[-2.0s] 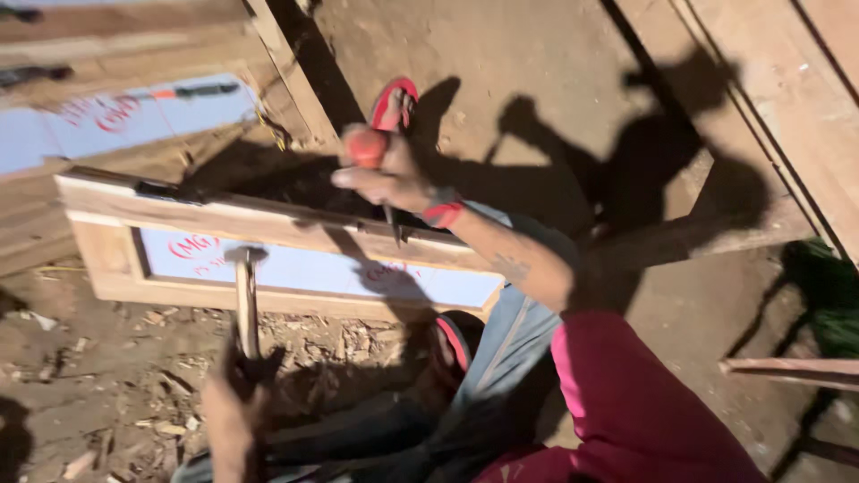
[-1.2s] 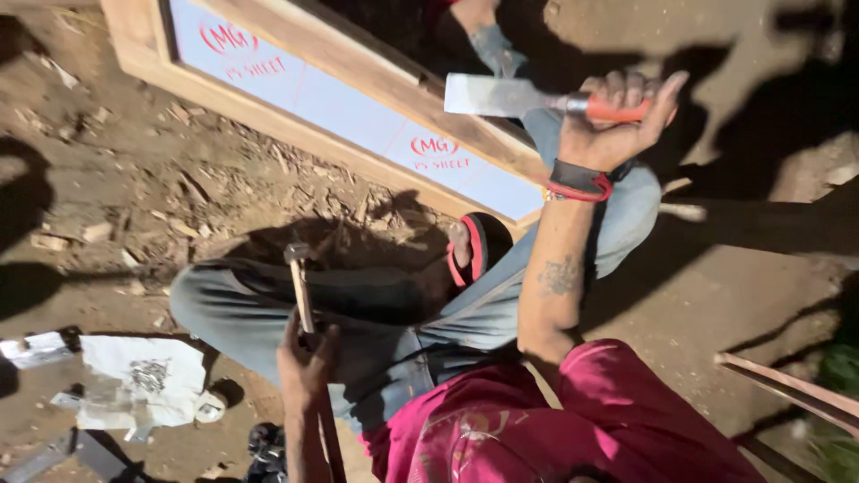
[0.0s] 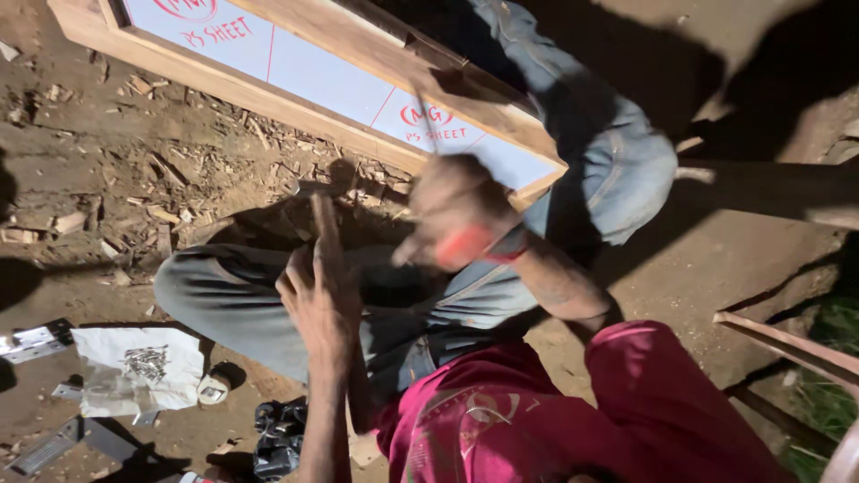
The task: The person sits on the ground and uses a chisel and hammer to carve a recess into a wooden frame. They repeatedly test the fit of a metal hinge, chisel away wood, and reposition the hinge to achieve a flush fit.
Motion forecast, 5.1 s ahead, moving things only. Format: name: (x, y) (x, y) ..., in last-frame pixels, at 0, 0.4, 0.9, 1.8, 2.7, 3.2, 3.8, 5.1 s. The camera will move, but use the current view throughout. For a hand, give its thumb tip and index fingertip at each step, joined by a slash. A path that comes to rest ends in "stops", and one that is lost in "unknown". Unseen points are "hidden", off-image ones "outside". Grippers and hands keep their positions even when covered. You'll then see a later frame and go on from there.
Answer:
wide chisel with orange handle: (440, 181) (320, 246) (314, 247) (383, 218) (369, 213) (378, 215) (370, 209) (381, 209)
wooden frame with white panel and hinge: (322, 64) (322, 64) (296, 87) (285, 79) (289, 66) (284, 62) stops
left hand: (353, 273)/(322, 243) (333, 272)/(336, 241) (342, 289)/(307, 253) (380, 269)/(364, 233) (357, 266)/(350, 229) (366, 257)/(360, 231) (356, 255)/(353, 227) (366, 260)/(362, 234)
right hand: (452, 259)/(449, 231) (373, 306)/(359, 304) (432, 158)/(458, 106) (389, 170)/(449, 95) (390, 166)/(451, 108) (388, 157)/(449, 102) (387, 152)/(444, 100) (390, 147)/(444, 104)

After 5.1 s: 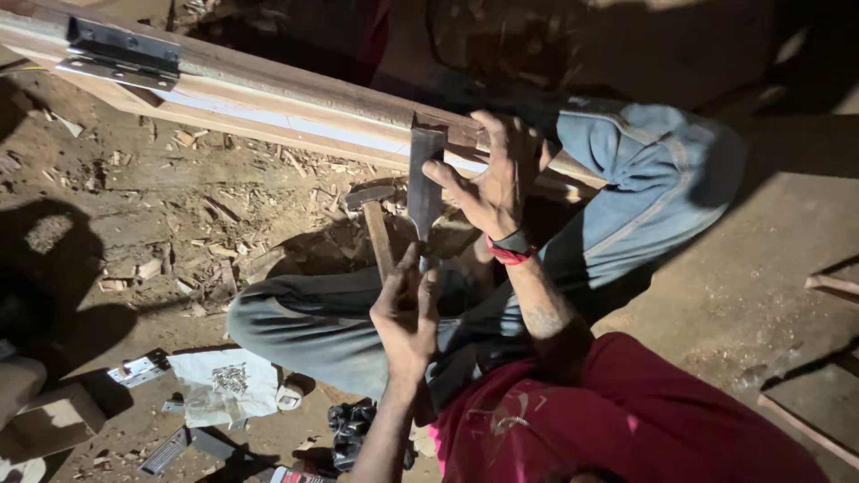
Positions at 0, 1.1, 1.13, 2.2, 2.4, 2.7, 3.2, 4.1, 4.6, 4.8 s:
wide chisel with orange handle: (423, 231) (400, 228) (402, 228) (408, 227) (407, 228) (404, 230) (361, 287) (427, 245) (425, 247) (422, 233)
left hand: (414, 282)/(407, 256) (410, 276)/(403, 244) (410, 275)/(404, 243) (404, 273)/(396, 248) (411, 268)/(401, 248) (400, 275)/(393, 238) (380, 330)/(356, 295) (428, 298)/(410, 262) (426, 297)/(411, 262) (420, 286)/(408, 251)
right hand: (424, 170)/(475, 115) (424, 163)/(474, 115) (423, 164)/(474, 115) (419, 159)/(470, 115) (419, 156)/(469, 115) (457, 140)/(484, 96) (509, 52)/(506, 51) (444, 192)/(501, 110) (438, 183)/(493, 122) (440, 171)/(493, 124)

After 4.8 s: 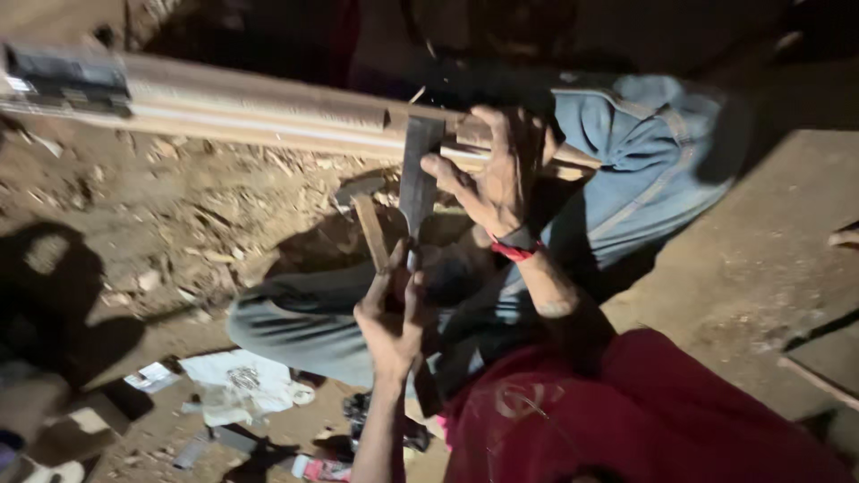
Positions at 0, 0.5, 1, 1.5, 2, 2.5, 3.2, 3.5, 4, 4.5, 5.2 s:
left hand: (416, 279)/(403, 245) (413, 296)/(398, 265) (413, 288)/(403, 262) (411, 288)/(402, 267) (410, 280)/(407, 259) (419, 279)/(408, 252) (416, 270)/(411, 255) (416, 269)/(413, 262) (408, 269)/(404, 255) stops
right hand: (426, 165)/(477, 112) (415, 178)/(472, 107) (420, 173)/(469, 111) (420, 165)/(469, 106) (419, 161)/(470, 107) (423, 160)/(471, 109) (424, 155)/(476, 105) (422, 153)/(471, 104) (422, 150)/(472, 105) (429, 181)/(487, 105) (432, 192)/(492, 100)

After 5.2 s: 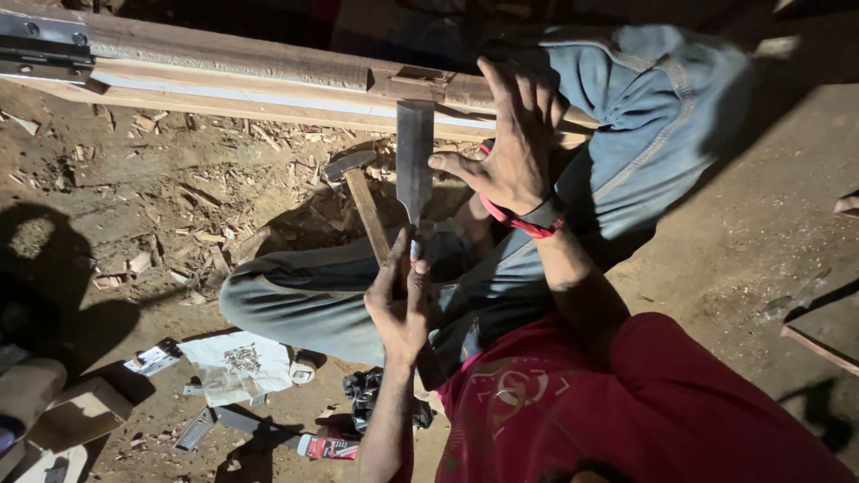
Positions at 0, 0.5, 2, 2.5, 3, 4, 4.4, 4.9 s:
wide chisel with orange handle: (413, 215) (419, 212) (413, 198) (352, 253) (409, 216) (392, 206) (384, 202) (388, 195)
left hand: (420, 263)/(402, 232) (423, 266)/(408, 229) (412, 256)/(404, 221) (377, 296)/(350, 264) (422, 270)/(401, 234) (400, 266)/(384, 233) (392, 259)/(383, 231) (392, 256)/(382, 226)
right hand: (429, 163)/(487, 62) (433, 165)/(492, 65) (449, 128)/(479, 70) (429, 63)/(431, 53) (421, 157)/(465, 49) (404, 150)/(450, 68) (400, 141)/(450, 66) (399, 132)/(449, 65)

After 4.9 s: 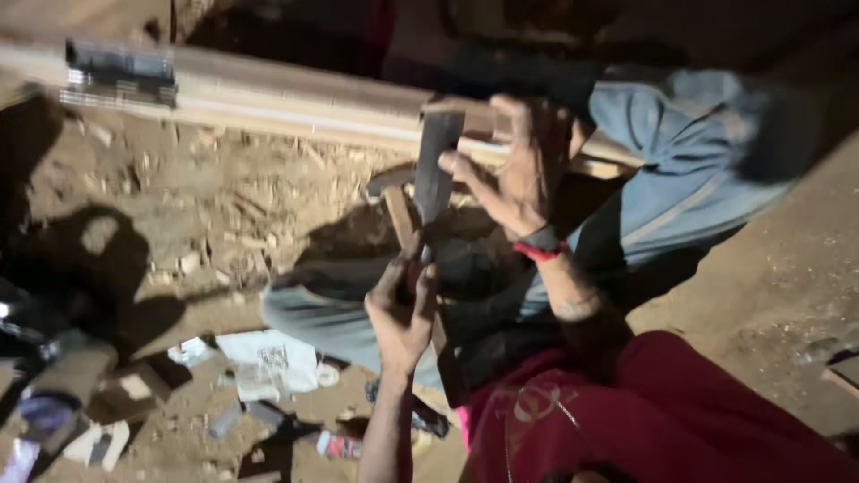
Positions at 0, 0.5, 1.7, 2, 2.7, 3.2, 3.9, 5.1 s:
wide chisel with orange handle: (428, 219) (439, 235) (438, 229) (435, 225) (433, 215) (432, 228) (427, 215) (460, 239)
left hand: (427, 278)/(420, 248) (445, 294)/(431, 261) (439, 281)/(425, 251) (434, 278)/(422, 248) (428, 271)/(417, 238) (432, 285)/(418, 251) (427, 274)/(417, 240) (463, 296)/(447, 259)
right hand: (444, 159)/(498, 97) (445, 190)/(507, 83) (442, 173)/(496, 94) (443, 166)/(493, 94) (443, 152)/(494, 93) (435, 168)/(492, 92) (441, 154)/(493, 85) (469, 180)/(526, 101)

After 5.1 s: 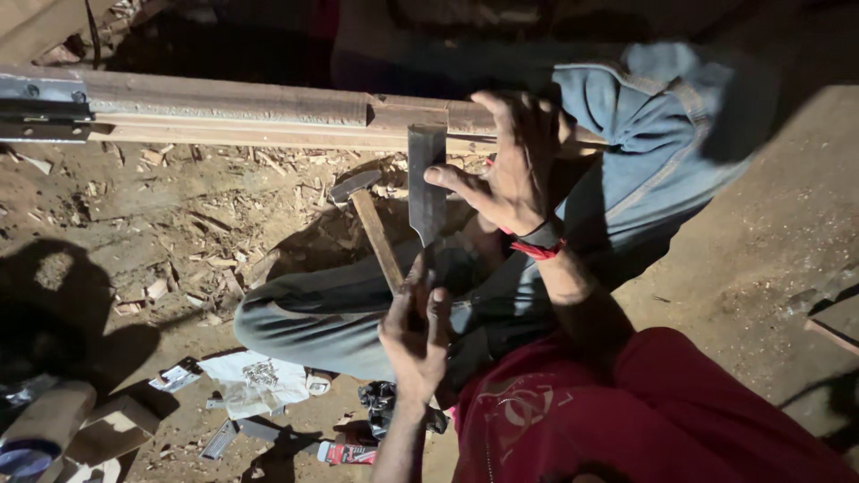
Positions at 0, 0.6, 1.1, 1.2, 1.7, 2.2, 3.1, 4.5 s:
wide chisel with orange handle: (427, 237) (419, 229) (417, 246) (414, 249) (409, 236) (406, 223) (394, 224) (319, 264)
left hand: (436, 294)/(417, 259) (426, 281)/(417, 252) (423, 299)/(407, 262) (418, 303)/(403, 266) (415, 291)/(402, 256) (409, 277)/(401, 247) (400, 278)/(390, 247) (357, 296)/(321, 269)
right hand: (429, 178)/(479, 90) (429, 168)/(478, 99) (423, 185)/(476, 88) (419, 188)/(474, 87) (412, 166)/(459, 97) (413, 152)/(461, 94) (395, 151)/(442, 96) (441, 48)/outside

